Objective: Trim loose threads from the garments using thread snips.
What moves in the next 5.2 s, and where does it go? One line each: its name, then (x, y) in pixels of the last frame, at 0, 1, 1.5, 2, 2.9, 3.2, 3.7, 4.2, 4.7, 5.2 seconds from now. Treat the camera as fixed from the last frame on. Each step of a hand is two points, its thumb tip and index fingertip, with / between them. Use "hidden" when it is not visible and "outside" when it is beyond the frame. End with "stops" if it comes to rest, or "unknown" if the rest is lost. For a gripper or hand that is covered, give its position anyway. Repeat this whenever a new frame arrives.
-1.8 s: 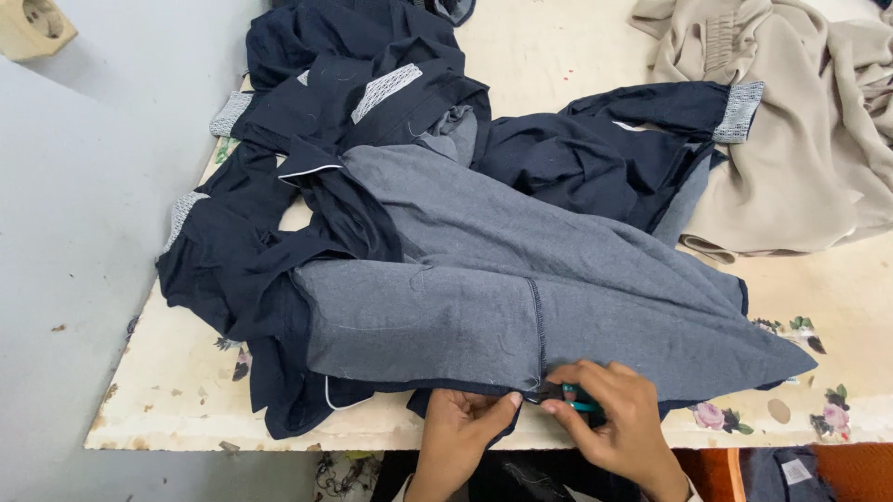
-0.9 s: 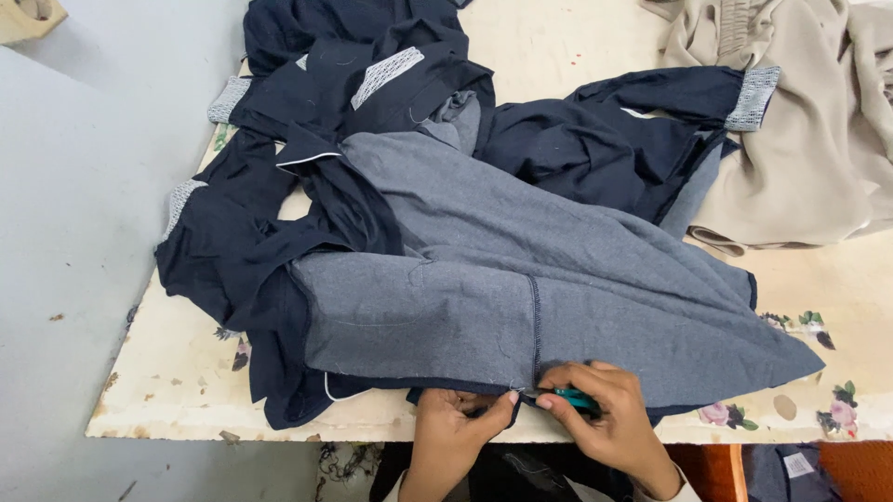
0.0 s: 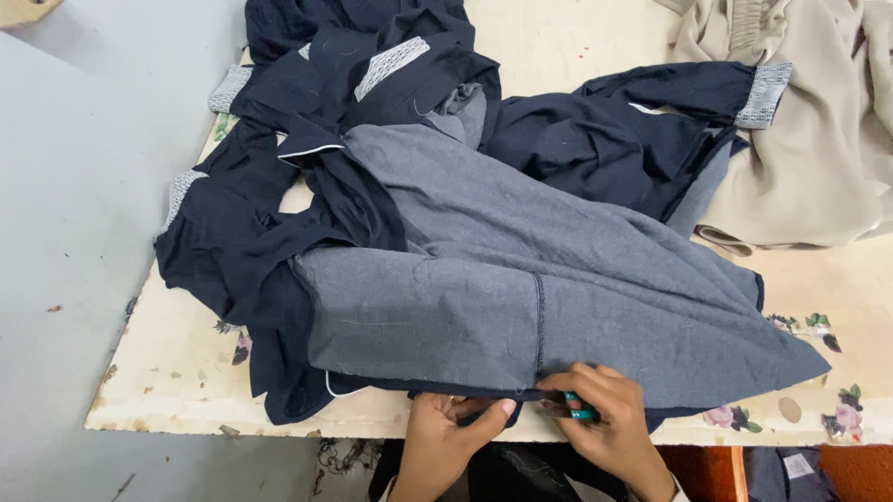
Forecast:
teal thread snips: (569, 407) (542, 406) (544, 404) (550, 407) (523, 412) (623, 374) (736, 325) (707, 360) (675, 398) (546, 385)
navy shirt with gray inside: (481, 269) (481, 274) (482, 273) (480, 275) (486, 279) (484, 273) (506, 245) (577, 159) (531, 237) (530, 235)
left hand: (509, 401)/(493, 405) (503, 408)/(462, 434) (501, 406)/(459, 436) (479, 404)/(421, 428) (486, 416)/(444, 441) (400, 364)/(390, 332) (325, 131)/(357, 128) (314, 134)/(345, 110) (450, 355)/(425, 327) (487, 372)/(474, 349)
right hand: (551, 396)/(541, 394) (522, 410)/(526, 401) (522, 408)/(520, 398) (555, 403)/(527, 394) (501, 420)/(509, 402) (613, 375)/(590, 352) (772, 335)/(718, 302) (865, 314)/(844, 269) (651, 401)/(641, 380) (526, 395)/(533, 370)

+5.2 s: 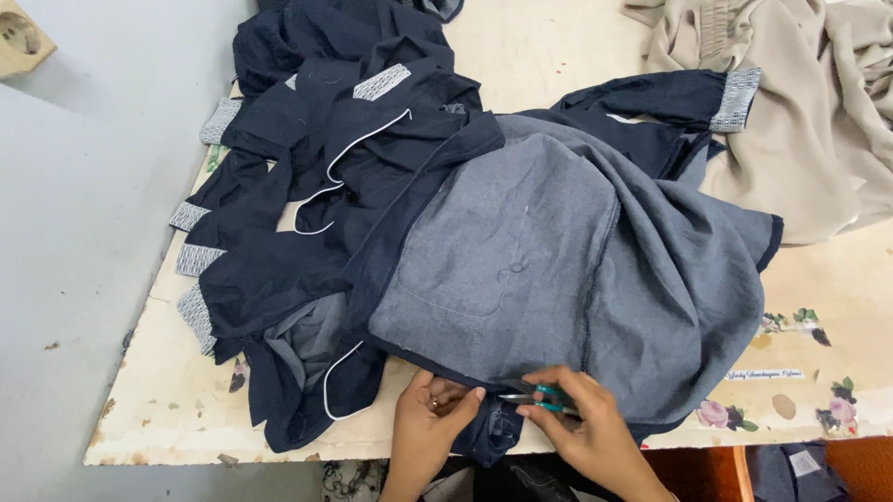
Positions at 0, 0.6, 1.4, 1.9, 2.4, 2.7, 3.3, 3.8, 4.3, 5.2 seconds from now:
teal thread snips: (540, 399) (520, 394) (507, 393) (548, 391) (539, 403) (557, 425) (524, 409) (510, 404) (512, 401) (512, 422)
left hand: (481, 389)/(468, 367) (479, 394)/(466, 383) (472, 393)/(474, 412) (470, 389)/(460, 356) (473, 388)/(459, 352) (464, 382)/(458, 363) (476, 402)/(454, 414) (478, 408)/(435, 427) (467, 403)/(475, 415) (458, 402)/(443, 403)
right hand: (521, 411)/(526, 385) (499, 400)/(499, 389) (489, 402)/(491, 388) (526, 398)/(529, 378) (521, 408)/(523, 396) (561, 422)/(536, 402) (512, 422)/(519, 396) (495, 415)/(496, 397) (497, 413)/(498, 389) (508, 413)/(491, 404)

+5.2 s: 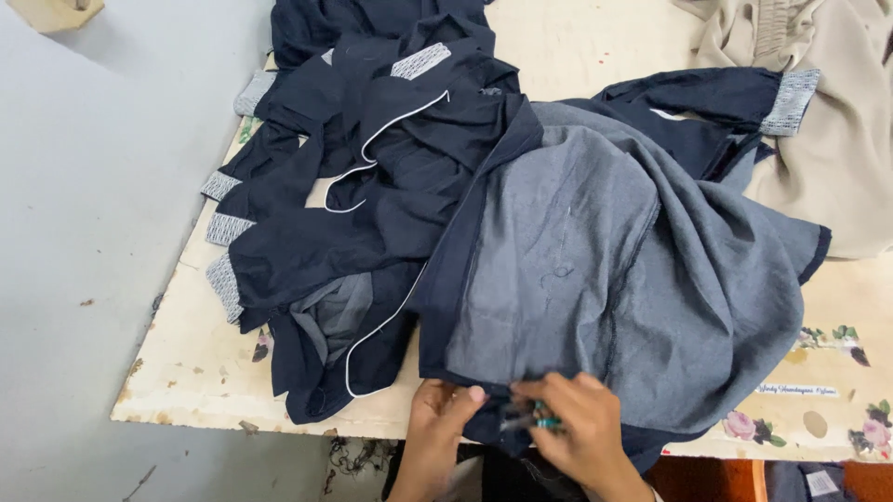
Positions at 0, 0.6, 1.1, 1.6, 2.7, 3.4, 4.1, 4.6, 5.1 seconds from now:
teal thread snips: (534, 417) (589, 346) (655, 407) (745, 490) (593, 301) (592, 327) (563, 386) (468, 399) (537, 413)
navy shirt with gray inside: (553, 251) (548, 257) (550, 260) (548, 310) (536, 302) (533, 304) (533, 305) (535, 309) (535, 301)
left hand: (478, 392)/(462, 393) (469, 383)/(463, 352) (392, 336)/(343, 300) unknown
right hand: (531, 408)/(514, 397) (595, 355)/(573, 312) (703, 283)/(745, 252) (736, 461)/(665, 439) (562, 307)/(559, 294) (558, 328)/(555, 332) (535, 406)/(542, 369) (456, 405)/(479, 393) (502, 418)/(530, 395)

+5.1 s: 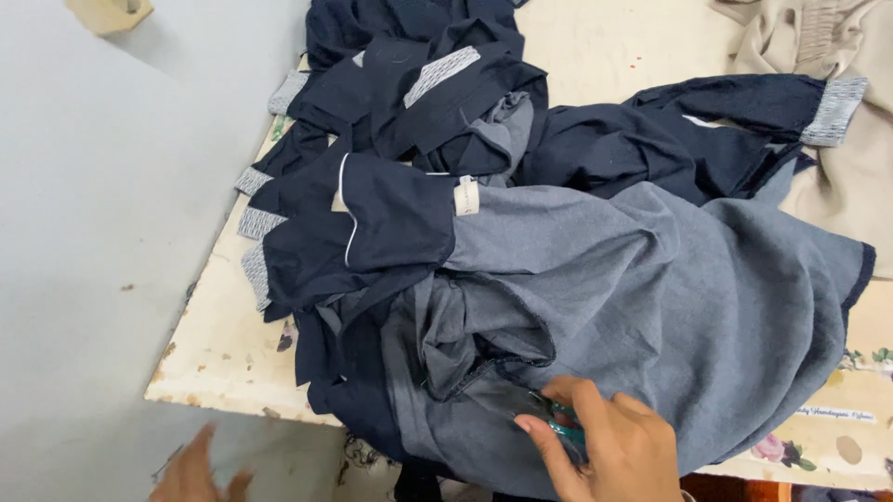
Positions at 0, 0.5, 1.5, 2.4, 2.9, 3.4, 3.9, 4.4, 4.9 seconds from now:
teal thread snips: (555, 418) (561, 417) (525, 412) (567, 405) (554, 425) (504, 398) (522, 316) (766, 306) (654, 454)
navy shirt with gray inside: (557, 307) (558, 317) (557, 320) (557, 320) (558, 320) (560, 321) (557, 322) (563, 318) (567, 326)
left hand: (256, 472)/(219, 432) (437, 384)/(448, 386) (388, 407)/(390, 399) (384, 405)/(384, 390) (478, 373)/(485, 375) (466, 386)/(470, 367) (351, 349)/(308, 311) (462, 332)/(483, 340) (487, 346)/(509, 366)
right hand: (520, 421)/(549, 400) (532, 428)/(554, 392) (499, 405)/(524, 384) (550, 397)/(572, 373) (540, 423)/(558, 397) (501, 402)/(512, 388) (510, 325)/(523, 289) (742, 314)/(747, 282) (608, 417)/(585, 420)

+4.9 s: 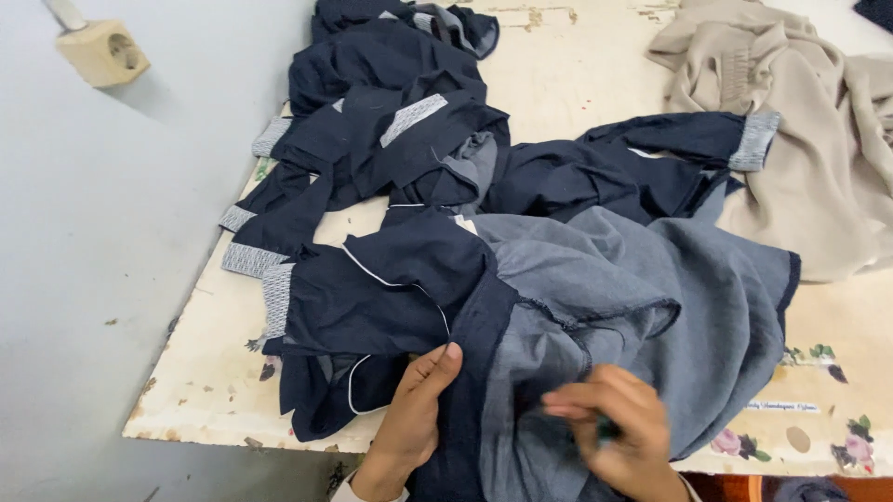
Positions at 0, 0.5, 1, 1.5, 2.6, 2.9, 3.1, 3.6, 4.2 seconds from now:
teal thread snips: (606, 427) (614, 402) (613, 389) (558, 446) (605, 381) (540, 394) (591, 393) (710, 398) (559, 425)
left hand: (460, 347)/(480, 364) (486, 367)/(516, 356) (484, 379)/(485, 349) (494, 417)/(513, 397) (332, 456)/(314, 417) (488, 375)/(462, 328) (465, 354)/(459, 326) (437, 356)/(425, 323) (510, 331)/(527, 322)
right hand: (565, 398)/(546, 403) (552, 383)/(555, 362) (584, 364)/(573, 372) (515, 431)/(521, 407) (555, 370)/(580, 345) (528, 395)/(519, 369) (551, 381)/(545, 382) (686, 357)/(675, 368) (567, 414)/(545, 385)

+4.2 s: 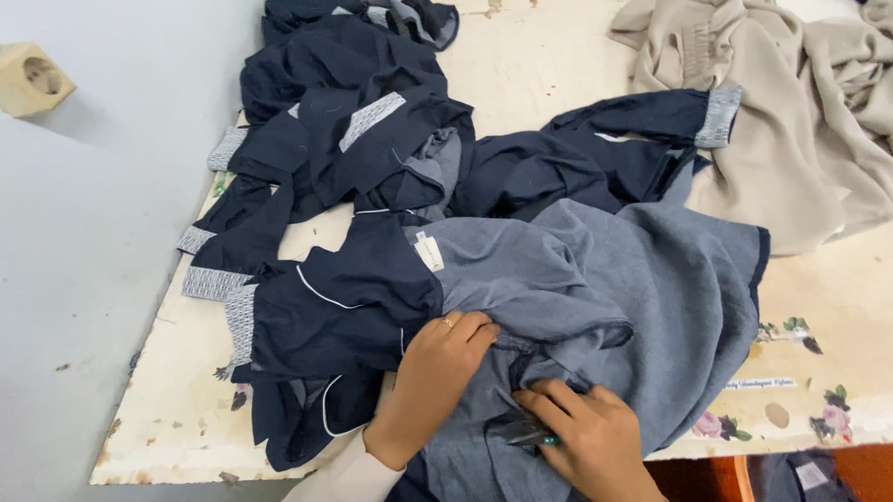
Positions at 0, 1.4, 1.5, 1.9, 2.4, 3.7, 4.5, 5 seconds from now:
teal thread snips: (536, 435) (612, 367) (593, 377) (675, 402) (537, 426) (558, 427) (613, 410) (606, 411)
right hand: (543, 422)/(518, 395) (586, 361)/(601, 348) (574, 377)/(565, 347) (631, 374)/(625, 394) (549, 421)/(500, 394) (504, 411)/(499, 376) (564, 393)/(563, 402) (563, 399)/(560, 409)

